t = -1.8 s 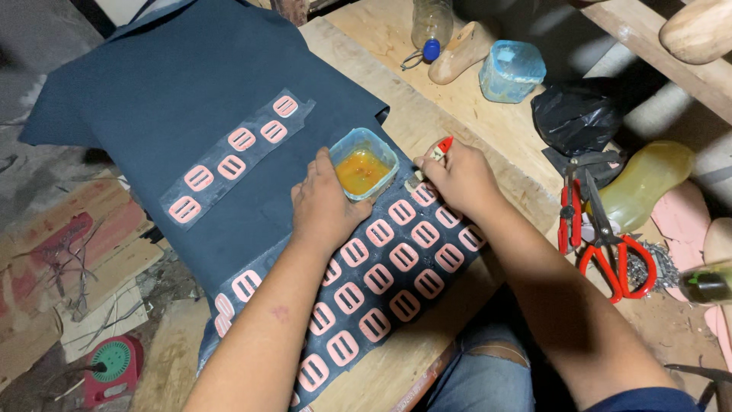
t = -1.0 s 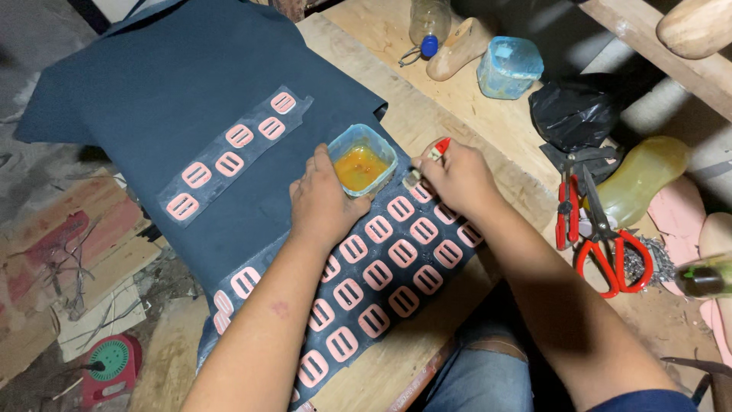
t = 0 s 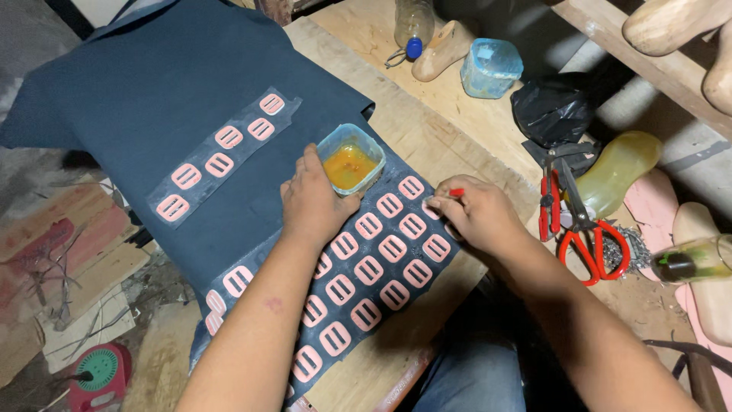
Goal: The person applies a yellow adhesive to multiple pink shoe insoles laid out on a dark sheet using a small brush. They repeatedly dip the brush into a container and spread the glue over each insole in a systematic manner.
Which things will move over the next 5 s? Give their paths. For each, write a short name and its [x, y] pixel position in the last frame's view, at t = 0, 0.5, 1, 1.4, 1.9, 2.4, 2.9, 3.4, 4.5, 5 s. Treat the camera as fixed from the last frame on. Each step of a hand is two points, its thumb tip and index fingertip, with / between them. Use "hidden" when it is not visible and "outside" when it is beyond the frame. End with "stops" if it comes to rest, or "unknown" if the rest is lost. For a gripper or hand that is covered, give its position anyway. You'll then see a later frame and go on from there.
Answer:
small red-tipped brush: [448, 197] [400, 161] [471, 165] [440, 180] [451, 167] [431, 189] [456, 198] [465, 202] [462, 169] [438, 182]
left hand: [358, 198]/[307, 143] [359, 200]/[325, 143] [358, 195]/[307, 142] stops
right hand: [435, 202]/[440, 199] [392, 174]/[396, 159] [455, 170]/[463, 169] [429, 188]/[441, 184] [440, 176]/[457, 164] [426, 201]/[428, 195] [452, 212]/[446, 207] [460, 211]/[453, 208] [449, 175]/[453, 176] [432, 194]/[433, 193]

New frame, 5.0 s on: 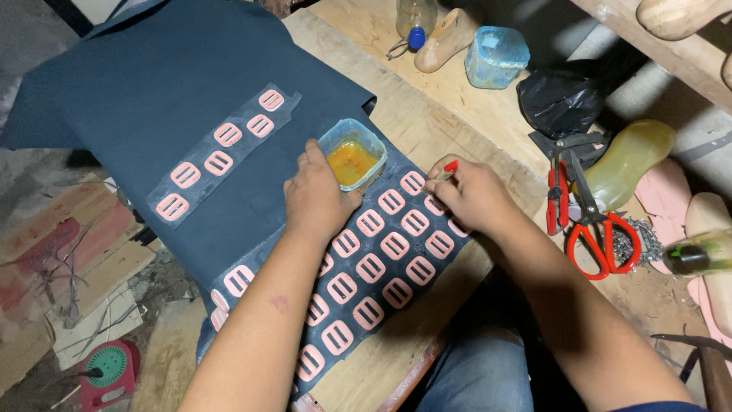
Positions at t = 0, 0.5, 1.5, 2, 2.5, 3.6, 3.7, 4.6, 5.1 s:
square plastic glue container: [352, 156] [351, 155] [353, 154] [354, 155] [354, 153] [395, 280] [404, 294] [380, 307] [381, 308]
small red-tipped brush: [443, 176] [462, 190] [458, 195] [427, 216] [425, 184] [420, 287] [423, 311] [484, 207] [489, 162]
left hand: [357, 195]/[307, 139] [356, 192]/[306, 139] [359, 193]/[307, 140] [359, 194]/[309, 140] [360, 194]/[312, 140] [389, 325]/[358, 253] [395, 338]/[367, 265] [393, 346]/[331, 292] [395, 348]/[332, 294]
right hand: [436, 188]/[437, 187] [455, 201]/[448, 193] [440, 203]/[442, 205] [413, 223]/[422, 220] [406, 190]/[409, 190] [413, 301]/[408, 281] [416, 321]/[410, 302] [476, 212]/[478, 205] [475, 169]/[493, 162]

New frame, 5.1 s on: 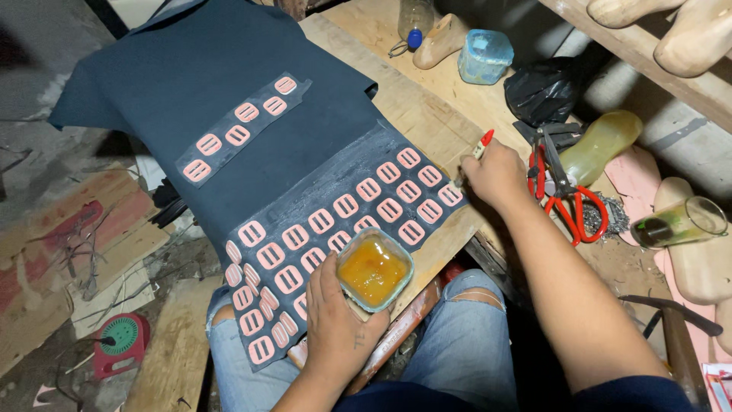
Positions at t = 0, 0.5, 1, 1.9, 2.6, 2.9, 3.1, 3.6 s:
small red-tipped brush: [479, 151] [490, 179] [463, 197] [481, 171] [472, 169] [466, 165] [472, 170] [473, 190]
right hand: [466, 157]/[483, 151] [475, 180]/[481, 181] [459, 205]/[452, 197] [472, 181]/[475, 179] [464, 174]/[470, 170] [457, 173]/[467, 169] [463, 181]/[466, 177] [466, 200]/[460, 192]

